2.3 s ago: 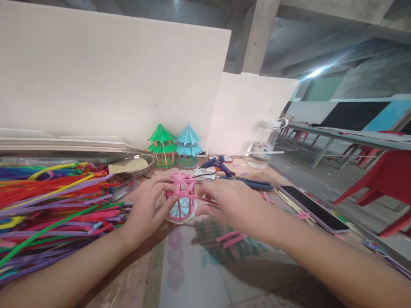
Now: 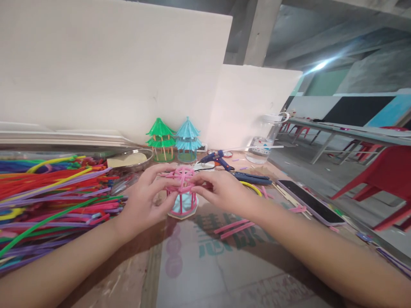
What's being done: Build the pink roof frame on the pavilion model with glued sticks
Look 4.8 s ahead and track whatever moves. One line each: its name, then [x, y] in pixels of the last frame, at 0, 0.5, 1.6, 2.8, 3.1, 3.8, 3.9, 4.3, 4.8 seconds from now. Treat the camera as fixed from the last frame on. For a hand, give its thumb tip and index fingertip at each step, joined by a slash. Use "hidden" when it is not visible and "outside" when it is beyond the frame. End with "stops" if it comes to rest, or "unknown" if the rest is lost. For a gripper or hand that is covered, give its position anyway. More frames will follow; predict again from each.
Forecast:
pink pavilion model: [182, 193] [183, 194] [181, 192] [182, 193] [184, 193] [181, 185] [181, 185] [182, 185] [178, 192]
long pink pipe cleaner: [189, 187] [189, 188] [188, 187] [189, 189] [190, 191] [208, 205] [206, 207] [208, 210] [186, 191]
left hand: [174, 189]/[182, 184] [176, 189]/[182, 187] [177, 185]/[180, 182] [179, 190]/[181, 188] [181, 192]/[183, 191] [175, 190]/[178, 192] [176, 191]/[178, 193] [177, 191]/[177, 193] [175, 188]/[176, 190]
right hand: [189, 189]/[187, 186] [190, 189]/[187, 189] [195, 187]/[192, 189] [196, 188]/[193, 188] [195, 182]/[196, 186] [190, 176]/[195, 189] [188, 179]/[192, 189] [191, 174]/[192, 188] [187, 193]/[184, 170]

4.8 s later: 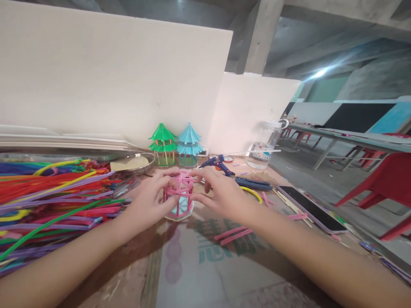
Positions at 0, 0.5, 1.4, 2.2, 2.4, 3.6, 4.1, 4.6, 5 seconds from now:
pink pavilion model: [180, 196] [181, 196] [187, 192] [186, 194] [185, 195] [183, 193] [184, 195] stops
long pink pipe cleaner: [187, 195] [188, 191] [196, 184] [193, 188] [194, 187] [190, 189] [195, 194] [196, 196] [205, 203]
left hand: [177, 192]/[178, 194] [180, 192]/[184, 190] [173, 179]/[177, 182] [174, 178]/[174, 181] [174, 177]/[172, 182] [187, 201]/[176, 171] [186, 203]/[184, 180] [176, 195]/[182, 189] [176, 196]/[182, 193]
right hand: [189, 198]/[185, 175] [191, 192]/[188, 188] [198, 188]/[197, 187] [194, 190]/[195, 191] [194, 190]/[195, 189] [193, 192]/[191, 190] [196, 196]/[196, 199] [197, 198]/[193, 200] [195, 204]/[194, 199]

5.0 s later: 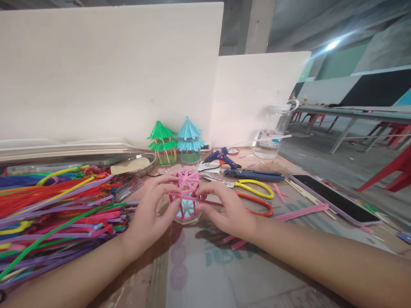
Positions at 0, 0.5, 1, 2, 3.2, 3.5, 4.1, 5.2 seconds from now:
long pink pipe cleaner: [207, 202] [217, 202] [226, 208] [228, 206] [226, 194] [225, 196] [227, 210] [227, 209]
right hand: [195, 203]/[194, 198] [208, 178]/[209, 184] [188, 196]/[184, 197] [185, 200]/[192, 200] [192, 201]/[195, 199] [196, 205]/[196, 199] [189, 194]/[197, 199] [191, 195]/[197, 196]

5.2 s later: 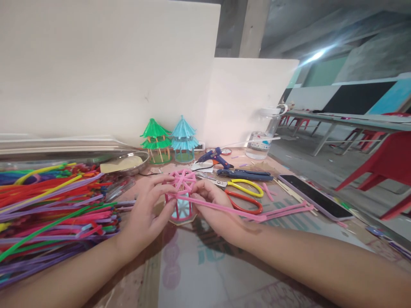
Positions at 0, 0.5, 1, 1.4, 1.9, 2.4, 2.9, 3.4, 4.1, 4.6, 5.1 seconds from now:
long pink pipe cleaner: [220, 208] [223, 210] [225, 200] [222, 210] [220, 209] [217, 208] [216, 208] [212, 209] [214, 208] [211, 226] [214, 222]
blue hot glue gun: [213, 157] [213, 157] [213, 157] [213, 157] [213, 157] [213, 157] [213, 157] [210, 156] [231, 161] [234, 201] [229, 205]
left hand: [172, 197]/[178, 192] [171, 198]/[179, 193] [172, 200]/[181, 195] [172, 198]/[179, 194] [171, 198]/[178, 193] [170, 197]/[176, 193] [170, 200]/[176, 194] [169, 199]/[177, 197] [170, 198]/[177, 195] [172, 195]/[176, 185] [179, 200]/[171, 171]
right hand: [185, 194]/[191, 195] [181, 195]/[190, 198] [189, 203]/[193, 201] [188, 207]/[187, 197] [185, 202]/[189, 196] [194, 183]/[198, 186] [211, 178]/[206, 180] [213, 164]/[215, 158] [218, 170]/[218, 174] [219, 208]/[226, 205] [218, 214]/[222, 209]

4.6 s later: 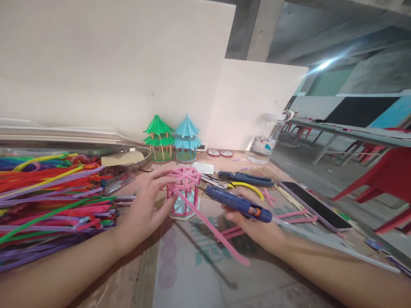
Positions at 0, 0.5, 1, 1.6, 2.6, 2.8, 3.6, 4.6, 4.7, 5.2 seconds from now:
pink pavilion model: [184, 193] [183, 194] [183, 193] [183, 193] [182, 193] [182, 193] [177, 189] [180, 191] stops
long pink pipe cleaner: [211, 227] [214, 223] [220, 211] [220, 210] [221, 209] [221, 209] [212, 201] [214, 212] [212, 215] [211, 208]
blue hot glue gun: [236, 204] [231, 207] [232, 205] [231, 205] [232, 205] [231, 204] [233, 198] [214, 159] stops
left hand: [173, 193]/[178, 183] [180, 199]/[173, 169] [182, 199]/[171, 167] [182, 200]/[172, 168] [182, 200]/[171, 169] [181, 200]/[171, 168] [176, 193]/[167, 164] [178, 197]/[170, 167] [178, 197]/[171, 168] [178, 196]/[167, 166]
right hand: [220, 210]/[227, 207] [218, 215]/[223, 211] [218, 212]/[227, 213] [216, 212]/[225, 211] [216, 211]/[225, 211] [217, 210]/[225, 211] [220, 202]/[226, 198] unknown

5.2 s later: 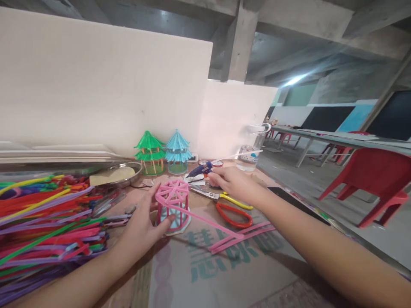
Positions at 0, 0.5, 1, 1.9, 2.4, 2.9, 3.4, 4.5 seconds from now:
pink pavilion model: [173, 207] [173, 207] [174, 207] [177, 210] stops
long pink pipe cleaner: [205, 221] [192, 208] [189, 203] [191, 197] [187, 204] [188, 205] [188, 207] [207, 220]
left hand: [172, 212]/[160, 181] [173, 212]/[162, 180] [172, 215]/[165, 183] [171, 216]/[167, 183] [167, 211]/[169, 193] [168, 210]/[173, 206] [170, 210]/[176, 209] [178, 220]/[168, 185]
right hand: [208, 176]/[212, 187] [196, 211]/[193, 208] [193, 201]/[194, 203] [195, 199]/[182, 195] [194, 202]/[181, 200] [194, 203]/[182, 201] [193, 206]/[182, 207] [199, 199]/[196, 202]

